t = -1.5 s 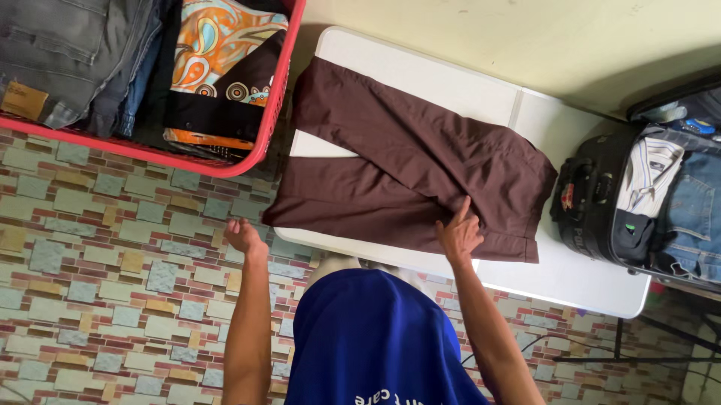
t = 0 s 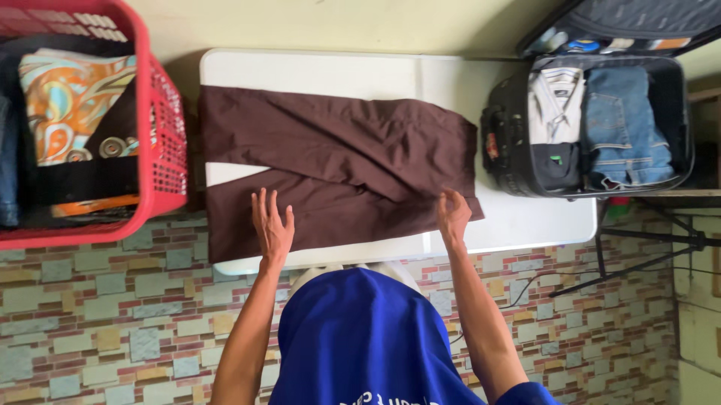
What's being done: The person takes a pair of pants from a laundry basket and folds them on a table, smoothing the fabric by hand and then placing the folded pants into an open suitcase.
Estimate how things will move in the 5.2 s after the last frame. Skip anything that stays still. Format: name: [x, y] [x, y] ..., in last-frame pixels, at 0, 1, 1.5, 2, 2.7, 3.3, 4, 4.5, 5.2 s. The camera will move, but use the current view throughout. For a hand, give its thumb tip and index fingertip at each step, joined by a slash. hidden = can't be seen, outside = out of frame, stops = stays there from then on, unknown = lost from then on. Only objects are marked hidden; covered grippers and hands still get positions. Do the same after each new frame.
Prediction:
dark brown pants: [336, 171] [336, 171] [336, 171] [336, 170] [333, 174] [336, 172] [336, 192] [326, 195] [332, 190]
left hand: [290, 209]/[274, 192] [339, 220]/[313, 193] [320, 188]/[305, 182] [314, 143]/[313, 134] [309, 139]/[308, 138] [324, 141]/[322, 139] [332, 197]/[327, 201] [310, 196]/[298, 203] [297, 187]/[296, 192]
right hand: [443, 195]/[447, 189] [426, 178]/[433, 155] [427, 169]/[436, 154] [394, 160]/[393, 154] [357, 151]/[357, 147] [364, 146]/[364, 142] [381, 200]/[380, 194] [461, 156]/[472, 147] [481, 148]/[479, 149]

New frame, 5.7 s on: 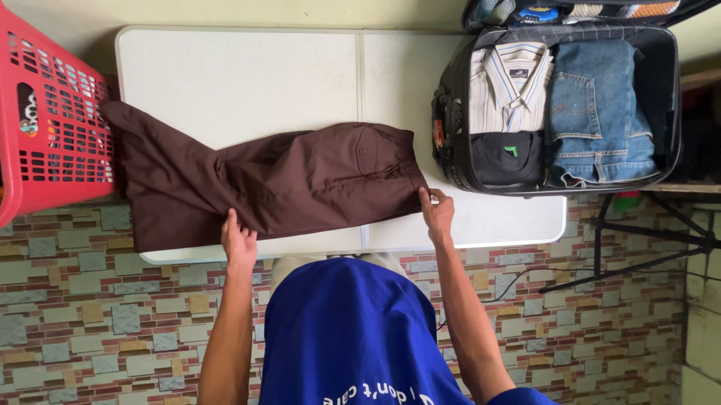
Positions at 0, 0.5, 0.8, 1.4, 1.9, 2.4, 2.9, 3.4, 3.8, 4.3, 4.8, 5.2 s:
dark brown pants: [273, 188] [274, 182] [272, 186] [273, 190] [275, 191] [276, 195] [258, 203] [262, 202] [210, 217] [214, 223] [218, 220] [201, 218]
left hand: [229, 214]/[233, 211] [196, 204]/[202, 204] [225, 216]/[227, 219] [216, 222]/[222, 238] [208, 232]/[214, 231] [173, 212]/[170, 214] [184, 228]/[188, 234] [164, 200]/[173, 199] [162, 229]/[158, 226] [185, 228]/[166, 209] [203, 225]/[189, 214] [141, 205]/[129, 202]
right hand: [421, 186]/[428, 188] [432, 166]/[438, 173] [416, 188]/[421, 195] [421, 195]/[428, 200] [423, 197]/[436, 193] [331, 202]/[335, 196] [317, 208]/[323, 197] [286, 211]/[293, 193] [188, 186]/[202, 169] [200, 198]/[204, 186] [214, 155]/[220, 152] [206, 144]/[204, 127]

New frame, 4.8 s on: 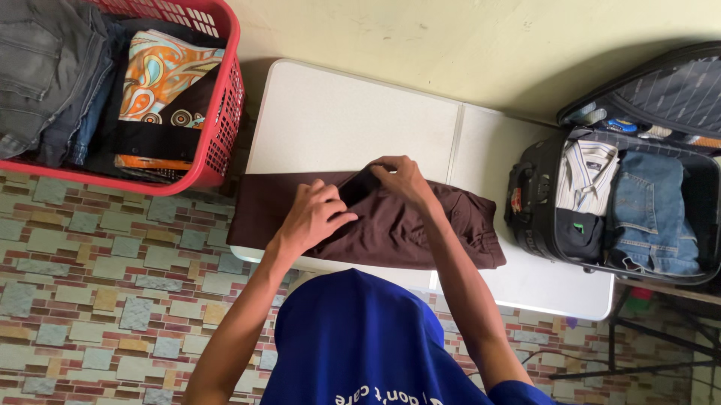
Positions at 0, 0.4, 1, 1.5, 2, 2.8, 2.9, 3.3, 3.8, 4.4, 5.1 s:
dark brown pants: [363, 219] [366, 213] [365, 214] [346, 215] [334, 220] [344, 213] [342, 216] [350, 213] [364, 210] [368, 209] [355, 210]
left hand: [356, 220]/[345, 209] [336, 191]/[322, 187] [319, 186]/[307, 184] [267, 198]/[248, 175] [204, 226]/[203, 221] [232, 229]/[222, 226] [230, 231]/[222, 223] [249, 236]/[237, 235] [318, 182]/[321, 172] [306, 179]/[304, 176] [280, 194]/[264, 171]
right hand: [375, 167]/[372, 166] [383, 158]/[384, 145] [376, 161]/[375, 157] [316, 158]/[319, 142] [266, 179]/[261, 167] [336, 194]/[334, 190] [337, 198]/[335, 193] [376, 218]/[376, 213] [463, 205]/[464, 201] [446, 183]/[447, 178] [391, 195]/[401, 172]

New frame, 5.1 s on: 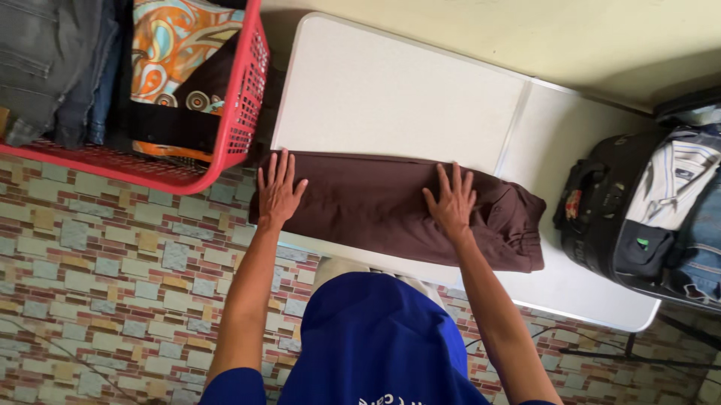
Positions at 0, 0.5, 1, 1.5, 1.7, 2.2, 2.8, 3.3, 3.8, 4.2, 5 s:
dark brown pants: [383, 206] [388, 204] [388, 202] [405, 211] [415, 214] [422, 221] [404, 214] [401, 212] [396, 212] [393, 210] [399, 206]
left hand: [305, 180]/[290, 154] [309, 177]/[295, 153] [451, 205]/[454, 187] [479, 229]/[489, 204] [465, 228]/[479, 210] [479, 231]/[479, 204] [479, 213]/[462, 201] [466, 190]/[441, 197] [457, 187]/[435, 187] [443, 201]/[420, 191] [432, 166]/[422, 162]
right hand: [424, 192]/[439, 168] [504, 209]/[509, 201] [527, 228]/[541, 227] [524, 249]/[535, 249] [524, 241]/[549, 213] [547, 229]/[557, 218] [539, 217]/[540, 215] [528, 213]/[530, 206] [519, 204]/[523, 203] [516, 204]/[521, 201] [515, 204]/[522, 196]

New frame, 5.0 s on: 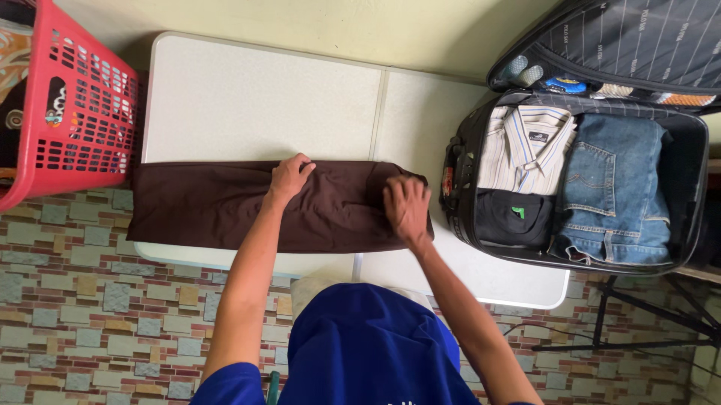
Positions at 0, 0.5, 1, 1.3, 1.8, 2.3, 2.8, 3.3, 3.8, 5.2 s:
dark brown pants: [276, 207] [271, 205] [268, 206] [261, 203] [263, 209] [260, 209] [260, 209] [263, 209] [266, 207] [244, 203]
left hand: [313, 165]/[306, 162] [318, 164]/[307, 158] [212, 176]/[210, 168] [201, 173]/[201, 160] [189, 167]/[192, 167] [182, 197]/[162, 172] [168, 185]/[162, 169] [178, 180]/[170, 176] [186, 170]/[183, 170] [120, 215]/[134, 211]
right hand: [387, 189]/[393, 180] [384, 224]/[400, 199] [381, 221]/[396, 196] [344, 208]/[351, 190] [318, 202]/[346, 176] [282, 203]/[310, 177] [283, 205]/[310, 177] [282, 208]/[309, 178] [282, 208]/[307, 178] [241, 218]/[236, 195]

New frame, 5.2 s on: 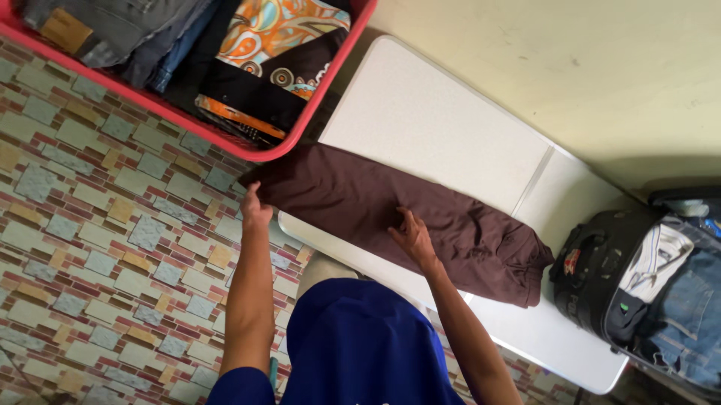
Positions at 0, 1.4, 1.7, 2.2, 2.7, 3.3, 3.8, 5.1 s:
dark brown pants: [389, 211] [435, 230] [435, 227] [450, 235] [447, 231] [455, 236] [453, 236] [436, 230]
left hand: [255, 175]/[259, 173] [424, 261]/[419, 240] [417, 247]/[413, 232] [423, 238]/[425, 228] [436, 244]/[439, 230] [410, 213]/[416, 201] [448, 252]/[440, 227] [331, 236]/[356, 212]
right hand: [391, 227]/[398, 206] [440, 232]/[426, 229] [437, 230]/[423, 225] [419, 223]/[416, 230] [433, 230]/[425, 227] [438, 223]/[434, 227] [450, 219]/[443, 232] [434, 235]/[436, 233]

